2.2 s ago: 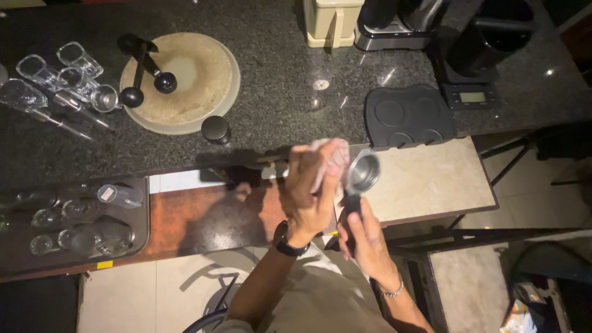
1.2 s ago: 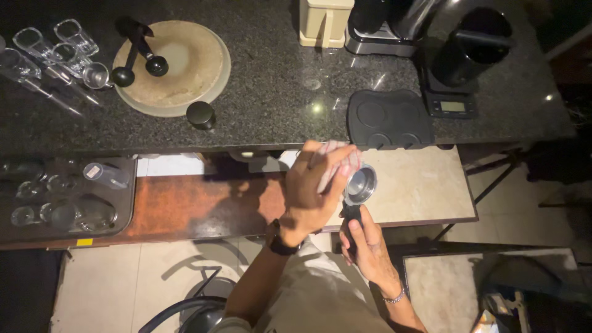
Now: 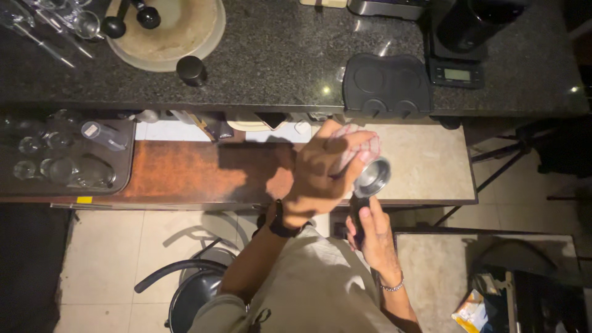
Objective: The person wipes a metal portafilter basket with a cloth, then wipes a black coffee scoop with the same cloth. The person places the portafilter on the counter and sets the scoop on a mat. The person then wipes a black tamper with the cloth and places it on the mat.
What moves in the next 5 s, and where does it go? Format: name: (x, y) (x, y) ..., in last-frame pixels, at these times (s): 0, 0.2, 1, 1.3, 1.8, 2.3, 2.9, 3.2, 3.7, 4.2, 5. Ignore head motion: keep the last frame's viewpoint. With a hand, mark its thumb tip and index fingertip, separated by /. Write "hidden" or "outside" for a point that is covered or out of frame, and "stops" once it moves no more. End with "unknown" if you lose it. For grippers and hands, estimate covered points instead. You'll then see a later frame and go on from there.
metal portafilter with black handle: (369, 186) (363, 179) (345, 172) (374, 166) (369, 169) (368, 171) (370, 169) (376, 161) (372, 158) (380, 140) (388, 132)
pink and white checked cloth: (355, 148) (342, 150) (318, 128) (343, 149) (347, 139) (352, 140) (352, 141) (356, 144) (352, 138) (358, 160) (371, 170)
left hand: (365, 152)/(371, 135) (347, 160)/(352, 148) (331, 133)/(333, 114) (354, 153)/(359, 138) (357, 144)/(359, 123) (359, 142)/(362, 122) (358, 145)/(362, 121) (365, 152)/(368, 128) (358, 143)/(362, 120) (368, 171)/(372, 148) (370, 184)/(379, 164)
right hand: (364, 207)/(353, 191) (361, 198)/(348, 185) (340, 190)/(328, 187) (365, 189)/(350, 187) (359, 200)/(367, 177) (355, 208)/(365, 183) (356, 205)/(363, 181) (360, 197)/(369, 172) (358, 195)/(365, 170) (392, 189)/(381, 159) (408, 187)/(390, 153)

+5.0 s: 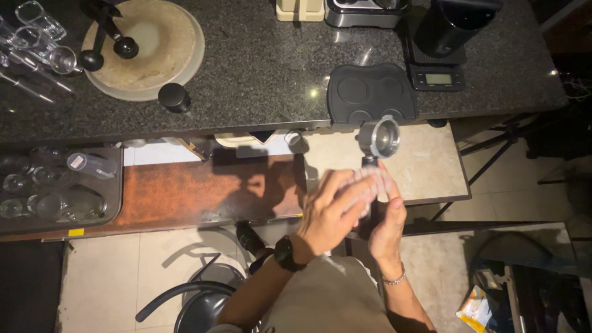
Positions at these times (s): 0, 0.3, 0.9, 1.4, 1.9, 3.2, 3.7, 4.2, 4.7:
pink and white checked cloth: (364, 188) (371, 197) (360, 183) (361, 183) (364, 194) (365, 200) (368, 204) stops
left hand: (364, 201)/(370, 181) (371, 215)/(381, 192) (359, 199)/(364, 175) (360, 201)/(367, 177) (368, 207)/(374, 187) (369, 212)/(375, 190) (370, 220)/(378, 197) (366, 222)/(376, 200) (369, 217)/(374, 198)
right hand: (401, 202)/(381, 166) (403, 198)/(383, 167) (397, 200)/(380, 173) (396, 201)/(380, 170) (389, 194)/(366, 186) (398, 198)/(366, 181) (399, 197)/(365, 187) (402, 199)/(370, 182) (404, 198)/(366, 188)

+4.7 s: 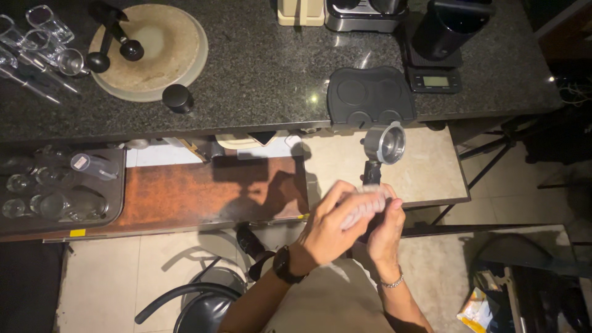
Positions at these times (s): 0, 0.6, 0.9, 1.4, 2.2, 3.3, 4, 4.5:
metal portafilter with black handle: (382, 155) (374, 158) (399, 151) (385, 167) (386, 179) (380, 183) (375, 168) (354, 155)
pink and white checked cloth: (365, 203) (351, 187) (365, 198) (367, 156) (365, 181) (360, 181) (350, 162) (320, 149)
left hand: (368, 215)/(374, 197) (357, 195)/(357, 172) (366, 208)/(372, 188) (365, 169)/(367, 138) (371, 191)/(375, 169) (369, 183)/(363, 176) (354, 172)/(358, 154) (325, 152)/(330, 137)
right hand: (403, 197)/(365, 187) (395, 208)/(364, 182) (408, 190)/(382, 176) (366, 199)/(384, 183) (371, 205)/(373, 193) (368, 204)/(374, 197) (365, 189)/(364, 181) (342, 175)/(341, 171)

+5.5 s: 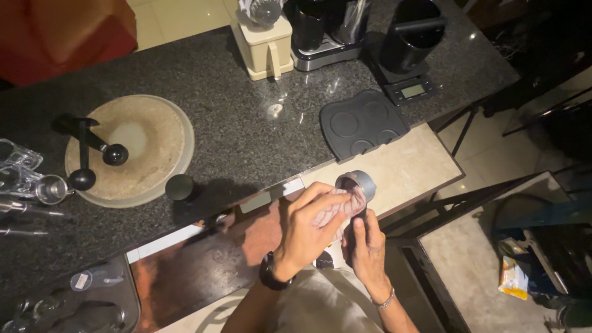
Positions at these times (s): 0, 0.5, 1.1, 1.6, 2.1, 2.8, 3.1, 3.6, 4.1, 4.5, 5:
metal portafilter with black handle: (363, 193) (356, 200) (341, 212) (337, 215) (335, 222) (351, 212) (350, 211) (351, 209) (353, 209) (349, 211) (346, 212)
pink and white checked cloth: (339, 207) (331, 216) (304, 207) (302, 205) (302, 210) (314, 220) (312, 221) (314, 224) (316, 222) (309, 225) (307, 225)
left hand: (344, 210)/(347, 196) (336, 220)/(338, 203) (305, 208)/(295, 192) (302, 209)/(295, 189) (305, 210)/(296, 194) (320, 225)/(315, 206) (319, 223)/(315, 204) (319, 227)/(316, 208) (319, 230)/(319, 208) (314, 230)/(312, 211) (311, 227)/(311, 207)
right hand: (357, 217)/(349, 213) (349, 226)/(340, 222) (335, 240)/(339, 223) (335, 236)/(325, 226) (331, 243)/(323, 240) (343, 240)/(333, 227) (340, 237)/(331, 221) (344, 235)/(333, 220) (344, 236)/(334, 222) (341, 237)/(332, 230) (340, 239)/(332, 219)

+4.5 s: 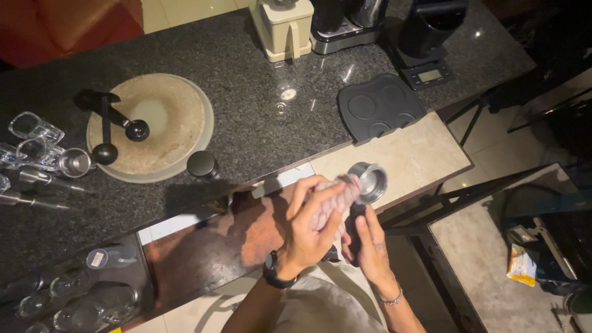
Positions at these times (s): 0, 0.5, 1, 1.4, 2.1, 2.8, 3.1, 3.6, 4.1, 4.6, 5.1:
metal portafilter with black handle: (367, 192) (365, 193) (348, 206) (345, 204) (359, 194) (354, 192) (358, 187) (348, 197) (349, 196) (351, 194) (346, 200)
pink and white checked cloth: (335, 200) (334, 199) (324, 188) (319, 183) (332, 198) (330, 189) (329, 189) (321, 187) (321, 187) (322, 186) (321, 183)
left hand: (340, 204)/(339, 185) (338, 201)/(338, 181) (326, 188)/(327, 168) (321, 185)/(322, 165) (339, 200)/(339, 178) (335, 193)/(336, 171) (335, 190)/(337, 171) (327, 185)/(326, 164) (331, 187)/(332, 168) (332, 186)/(332, 166) (327, 184)/(328, 165)
right hand: (360, 218)/(350, 211) (359, 219)/(350, 201) (346, 227)/(339, 210) (344, 225)/(336, 210) (354, 219)/(345, 206) (352, 218)/(341, 207) (352, 211)/(342, 205) (345, 218)/(339, 218) (346, 217)/(336, 205) (349, 218)/(339, 204) (344, 223)/(335, 214)

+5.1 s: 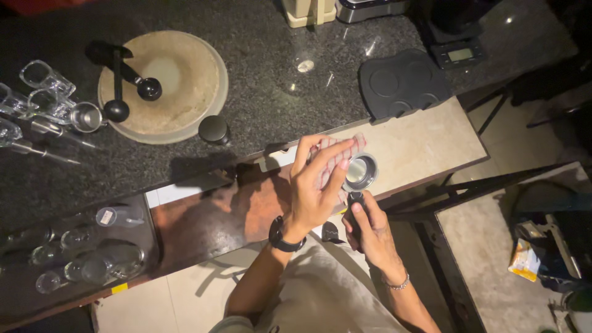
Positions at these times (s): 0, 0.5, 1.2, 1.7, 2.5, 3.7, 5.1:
metal portafilter with black handle: (358, 181) (367, 176) (365, 175) (362, 166) (368, 161) (364, 167) (363, 175)
pink and white checked cloth: (338, 160) (339, 169) (337, 171) (343, 163) (349, 174) (347, 174) (331, 174)
left hand: (344, 162)/(346, 142) (348, 171)/(351, 150) (349, 171)/(350, 151) (352, 185)/(362, 159) (345, 185)/(350, 159) (338, 182)/(348, 161) (341, 173)/(330, 159)
right hand: (354, 204)/(345, 195) (361, 199)/(353, 189) (360, 198)/(350, 189) (352, 195)/(356, 176) (356, 194)/(372, 169) (355, 201)/(364, 183) (364, 198)/(352, 181)

